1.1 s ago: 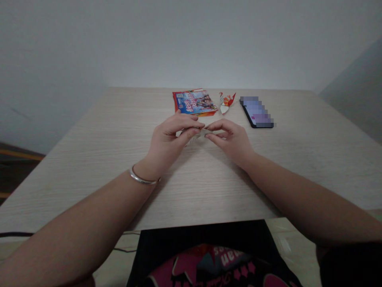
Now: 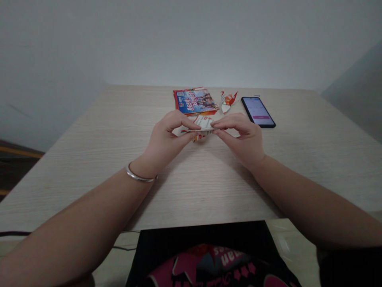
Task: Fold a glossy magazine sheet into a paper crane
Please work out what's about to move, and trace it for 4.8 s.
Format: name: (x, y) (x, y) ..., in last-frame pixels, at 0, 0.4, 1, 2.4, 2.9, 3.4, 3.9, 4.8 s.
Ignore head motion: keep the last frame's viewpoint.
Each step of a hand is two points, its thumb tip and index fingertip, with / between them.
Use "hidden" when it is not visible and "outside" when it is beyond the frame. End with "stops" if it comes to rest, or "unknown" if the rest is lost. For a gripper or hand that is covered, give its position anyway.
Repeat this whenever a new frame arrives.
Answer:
partly folded glossy magazine sheet: (202, 128) (203, 127) (204, 123) (201, 130) (202, 128) (203, 125) (204, 121) (211, 123)
left hand: (201, 130)/(197, 133) (201, 131)/(196, 134) (198, 130)/(199, 133) (199, 133)/(193, 139) (201, 133)/(193, 141) (198, 132)/(191, 139) (198, 133)/(190, 139) (190, 126)/(191, 127)
right hand: (214, 130)/(211, 130) (213, 131)/(211, 130) (208, 133)/(209, 134) (205, 134)/(203, 136) (208, 132)/(205, 135) (209, 132)/(207, 133) (212, 131)/(210, 132) (217, 120)/(219, 123)

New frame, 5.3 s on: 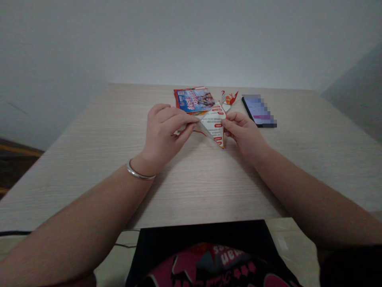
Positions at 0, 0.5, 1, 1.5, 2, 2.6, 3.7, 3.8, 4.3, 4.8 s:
partly folded glossy magazine sheet: (210, 124) (211, 122) (213, 120) (209, 116) (204, 126) (208, 133) (207, 133) (206, 133) (207, 136) (207, 137)
left hand: (194, 122)/(196, 123) (197, 125)/(196, 129) (185, 121)/(187, 124) (193, 124)/(195, 128) (198, 134)/(187, 89) (202, 149)/(209, 146) (202, 155)/(207, 150) (202, 155)/(207, 150) (201, 152)/(206, 139) (202, 154)/(209, 126)
right hand: (217, 121)/(222, 122) (216, 121)/(222, 123) (223, 118)/(223, 120) (227, 113)/(229, 113) (222, 120)/(220, 119) (229, 137)/(222, 136) (212, 139)/(215, 133) (212, 138)/(216, 129) (212, 131)/(215, 125) (210, 131)/(210, 118)

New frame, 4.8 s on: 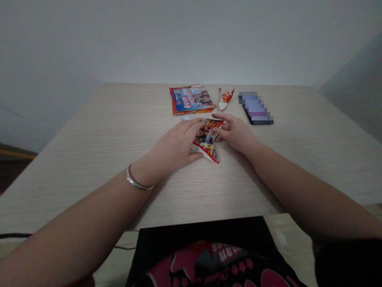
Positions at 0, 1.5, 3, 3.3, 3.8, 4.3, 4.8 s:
partly folded glossy magazine sheet: (205, 136) (203, 140) (204, 136) (205, 128) (203, 119) (207, 131) (203, 136)
left hand: (201, 154)/(206, 126) (214, 173)/(211, 117) (210, 160)/(206, 112) (210, 159)/(205, 112) (203, 147)/(205, 131) (201, 144)/(210, 145) (206, 149)/(205, 131)
right hand: (208, 131)/(208, 117) (207, 139)/(209, 135) (210, 137)/(206, 133) (208, 130)/(207, 126) (213, 122)/(209, 123) (207, 131)/(212, 134) (200, 144)/(208, 140)

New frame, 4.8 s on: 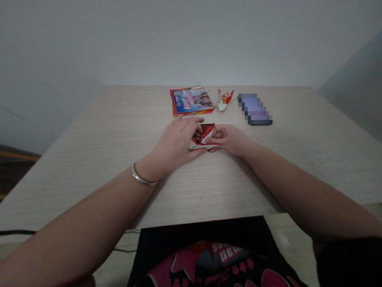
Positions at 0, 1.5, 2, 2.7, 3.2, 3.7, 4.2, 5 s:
partly folded glossy magazine sheet: (204, 136) (198, 130) (199, 128) (199, 128) (199, 128) (201, 125) (202, 126) (203, 132)
left hand: (206, 150)/(205, 132) (196, 140)/(197, 113) (200, 135)/(201, 113) (203, 133)/(201, 121) (202, 132)/(202, 122) (200, 131)/(202, 118) (199, 131)/(200, 124) (201, 133)/(201, 134)
right hand: (200, 144)/(208, 141) (207, 139)/(209, 131) (204, 136)/(205, 137) (209, 133)/(207, 136) (206, 131)/(203, 128) (214, 128)/(208, 126) (212, 128)/(208, 128) (208, 132)/(204, 134)

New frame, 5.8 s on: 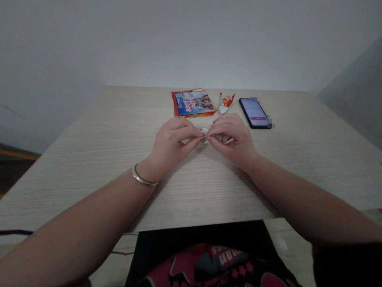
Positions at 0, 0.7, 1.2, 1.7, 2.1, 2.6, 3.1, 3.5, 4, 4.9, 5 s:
partly folded glossy magazine sheet: (205, 132) (204, 135) (204, 133) (204, 134) (204, 134) (206, 125) (204, 128) (203, 128) (203, 125) (200, 118) (201, 118)
left hand: (203, 136)/(201, 139) (203, 138)/(199, 142) (203, 138)/(197, 144) (200, 136)/(195, 142) (201, 137)/(198, 140) (194, 129)/(196, 131) (195, 128)/(193, 129) (192, 131)/(191, 133) (196, 129)/(194, 130) (200, 134)/(181, 90) (202, 136)/(186, 94)
right hand: (208, 136)/(207, 139) (204, 138)/(204, 139) (208, 137)/(207, 138) (211, 135)/(209, 136) (210, 136)/(208, 139) (217, 120)/(220, 117) (213, 124)/(219, 129) (209, 128)/(217, 132) (211, 127)/(217, 129) (216, 128)/(218, 127) (218, 127)/(220, 125)

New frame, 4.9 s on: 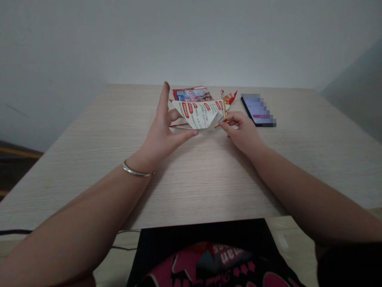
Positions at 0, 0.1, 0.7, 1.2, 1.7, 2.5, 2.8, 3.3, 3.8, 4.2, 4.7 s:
partly folded glossy magazine sheet: (201, 115) (202, 115) (205, 128) (206, 133) (206, 134) (205, 135) (206, 137) (205, 136) (204, 136) (201, 134) (199, 128)
left hand: (201, 131)/(181, 84) (202, 132)/(186, 89) (201, 144)/(207, 140) (202, 153)/(208, 145) (205, 157)/(210, 153) (203, 156)/(207, 151) (203, 155)/(209, 151) (206, 156)/(206, 152) (214, 158)/(207, 109) (215, 158)/(202, 102) (210, 152)/(194, 89)
right hand: (217, 125)/(219, 124) (219, 124)/(221, 122) (214, 120)/(210, 114) (213, 130)/(211, 116) (208, 133)/(210, 119) (212, 131)/(216, 134) (211, 136)/(212, 136) (209, 135)/(214, 138) (209, 134)/(216, 136) (207, 132)/(215, 131) (212, 138)/(204, 134)

